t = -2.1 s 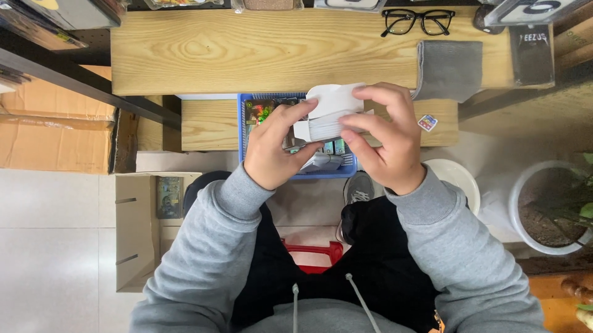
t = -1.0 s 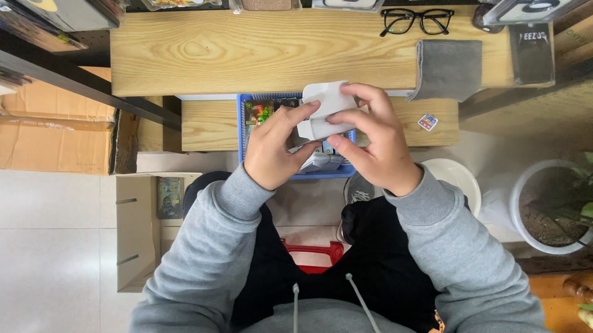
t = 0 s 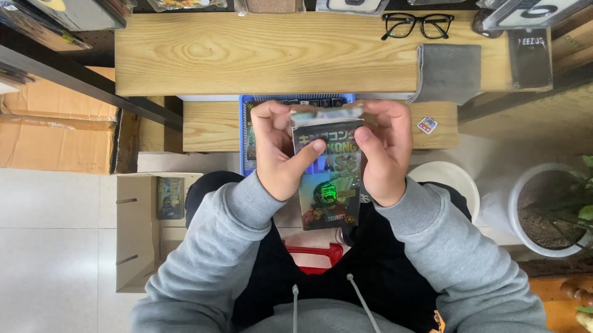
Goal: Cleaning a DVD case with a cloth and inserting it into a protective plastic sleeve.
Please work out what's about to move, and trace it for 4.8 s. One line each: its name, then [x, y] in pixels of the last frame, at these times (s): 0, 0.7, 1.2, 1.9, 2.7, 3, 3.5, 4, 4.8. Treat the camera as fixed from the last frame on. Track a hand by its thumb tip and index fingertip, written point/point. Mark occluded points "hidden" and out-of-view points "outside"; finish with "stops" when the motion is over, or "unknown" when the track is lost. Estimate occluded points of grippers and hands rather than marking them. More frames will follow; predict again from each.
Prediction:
holographic King Kong box: [328, 169] [329, 177] [329, 180] [330, 150] [317, 142] [296, 134] [275, 131] [305, 146] [316, 170]
gray cleaning cloth: [448, 73] [448, 73] [448, 73] [448, 73] [448, 73] [446, 74] [449, 80] [400, 83] [320, 117]
left hand: [322, 142]/[285, 112] [307, 137]/[322, 132] [293, 134]/[325, 141] [339, 140]/[323, 104] [332, 152]/[299, 85] [289, 123]/[276, 73] [250, 118]/[277, 80] [299, 137]/[298, 80] [333, 192]/[335, 143]
right hand: [361, 127]/[368, 105] [357, 140]/[339, 130] [373, 136]/[335, 135] [351, 115]/[346, 108] [452, 52]/[432, 56] [472, 74]/[474, 88] [467, 61]/[464, 93] [398, 80]/[427, 56] [365, 170]/[334, 136]

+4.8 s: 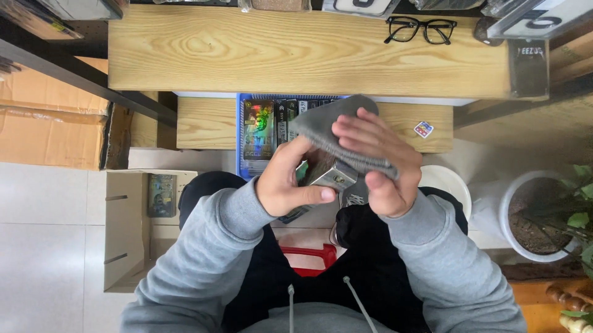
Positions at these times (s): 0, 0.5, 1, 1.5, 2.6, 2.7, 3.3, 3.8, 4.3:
holographic King Kong box: [320, 176] [332, 175] [330, 177] [332, 176] [280, 126] [285, 127] [291, 119] [306, 179] [296, 147]
gray cleaning cloth: [341, 131] [365, 122] [369, 139] [385, 138] [287, 173] [294, 168] [301, 162] [334, 122] [380, 112]
left hand: [337, 199]/[340, 149] [337, 206]/[340, 148] [337, 204]/[338, 153] [335, 207]/[340, 144] [245, 110]/[270, 73] [259, 119]/[282, 81] [256, 111]/[286, 77] [290, 126]/[324, 122] [274, 107]/[313, 112]
right hand: [372, 179]/[340, 142] [386, 155]/[349, 128] [378, 162]/[342, 131] [377, 165]/[348, 130] [271, 234]/[264, 185] [288, 225]/[270, 177] [285, 228]/[279, 173] [320, 164]/[312, 117] [406, 96]/[355, 80]

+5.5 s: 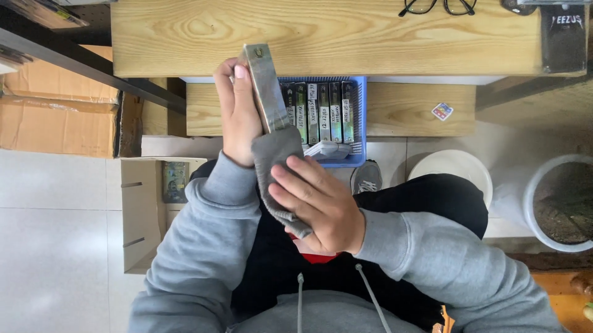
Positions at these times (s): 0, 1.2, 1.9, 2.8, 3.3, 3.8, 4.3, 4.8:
holographic King Kong box: [273, 116] [290, 135] [304, 142] [286, 129] [255, 106] [315, 146] [265, 112] [284, 121]
gray cleaning cloth: [281, 176] [309, 150] [373, 98] [356, 107] [310, 164] [358, 111] [315, 141] [327, 124]
left hand: [237, 69]/[248, 67] [274, 118]/[320, 77] [287, 104]/[314, 82] [260, 91]/[277, 78] [214, 65]/[244, 58] [302, 109]/[302, 80] [232, 73]/[237, 58] [258, 91]/[246, 62]
right hand: [285, 226]/[271, 190] [297, 212]/[289, 163] [413, 85]/[383, 74] [405, 87]/[354, 75] [313, 206]/[302, 178] [352, 135]/[343, 96] [319, 174]/[306, 136] [338, 151]/[320, 118]

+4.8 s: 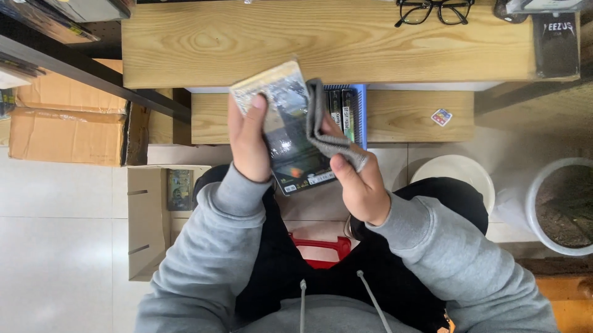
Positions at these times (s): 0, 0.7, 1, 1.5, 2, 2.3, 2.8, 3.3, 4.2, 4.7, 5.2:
holographic King Kong box: [285, 128] [261, 96] [302, 117] [312, 124] [309, 122] [314, 124] [305, 119] [303, 119] [317, 124] [302, 135] [273, 121]
gray cleaning cloth: [326, 130] [350, 129] [380, 104] [384, 104] [380, 106] [374, 105] [369, 123] [355, 132] [401, 94] [350, 141] [316, 157]
left hand: [260, 99]/[248, 72] [220, 96]/[216, 71] [337, 128]/[324, 117] [342, 129]/[326, 119] [338, 133]/[326, 126] [348, 131]/[337, 123] [335, 132]/[321, 123] [344, 129]/[330, 116] [331, 137]/[315, 111] [319, 147]/[281, 88] [253, 126]/[256, 68]
right hand: [337, 155]/[320, 124] [368, 115]/[325, 82] [402, 95]/[378, 78] [406, 94]/[380, 74] [403, 94]/[383, 79] [398, 104]/[376, 83] [383, 107]/[364, 92] [369, 124]/[360, 106] [434, 91]/[407, 64] [376, 111]/[341, 107] [330, 194]/[308, 159]

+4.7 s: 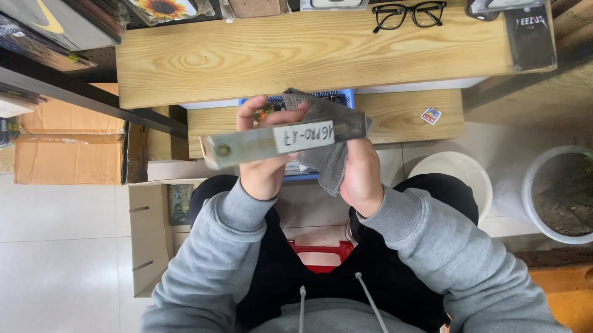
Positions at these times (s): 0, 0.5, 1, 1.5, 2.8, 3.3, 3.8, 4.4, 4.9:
holographic King Kong box: [283, 141] [257, 130] [286, 151] [307, 159] [322, 173] [259, 123] [301, 168] [320, 173] [240, 122]
gray cleaning cloth: [329, 143] [295, 160] [302, 159] [354, 109] [345, 105] [277, 175] [300, 145] [342, 100] [277, 177]
left hand: [299, 151]/[259, 99] [237, 136]/[237, 82] [283, 140]/[307, 110] [288, 129]/[315, 110] [320, 145]/[332, 114] [220, 104]/[256, 82] [287, 127]/[313, 124] [316, 142]/[328, 112] [202, 107]/[233, 77]
right hand: [351, 113]/[318, 112] [311, 194]/[288, 163] [287, 216]/[273, 176] [388, 94]/[370, 92] [359, 102]/[336, 86] [278, 220]/[258, 188] [294, 190]/[293, 132] [363, 96]/[334, 82] [276, 222]/[255, 189]

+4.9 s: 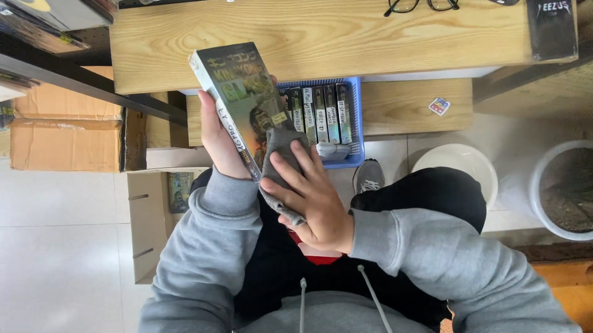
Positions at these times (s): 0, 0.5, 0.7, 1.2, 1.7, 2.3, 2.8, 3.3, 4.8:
holographic King Kong box: [244, 111] [292, 121] [318, 177] [338, 179] [334, 174] [314, 178] [311, 176] [313, 175] [322, 150]
gray cleaning cloth: [283, 171] [299, 158] [318, 126] [356, 104] [359, 123] [347, 147] [347, 146] [345, 140] [372, 136]
left hand: [204, 95]/[237, 62] [275, 113]/[304, 99] [306, 132]/[315, 100] [341, 160]/[346, 121] [327, 193]/[333, 134] [323, 189]/[330, 146] [324, 180]/[336, 138] [324, 178]/[334, 138] [318, 184]/[321, 123]
right hand: [281, 218]/[259, 184] [291, 182]/[280, 140] [313, 145]/[313, 97] [382, 96]/[348, 78] [393, 157]/[343, 124] [382, 209]/[336, 162] [375, 205]/[334, 163] [373, 186]/[334, 147] [413, 187]/[364, 135]

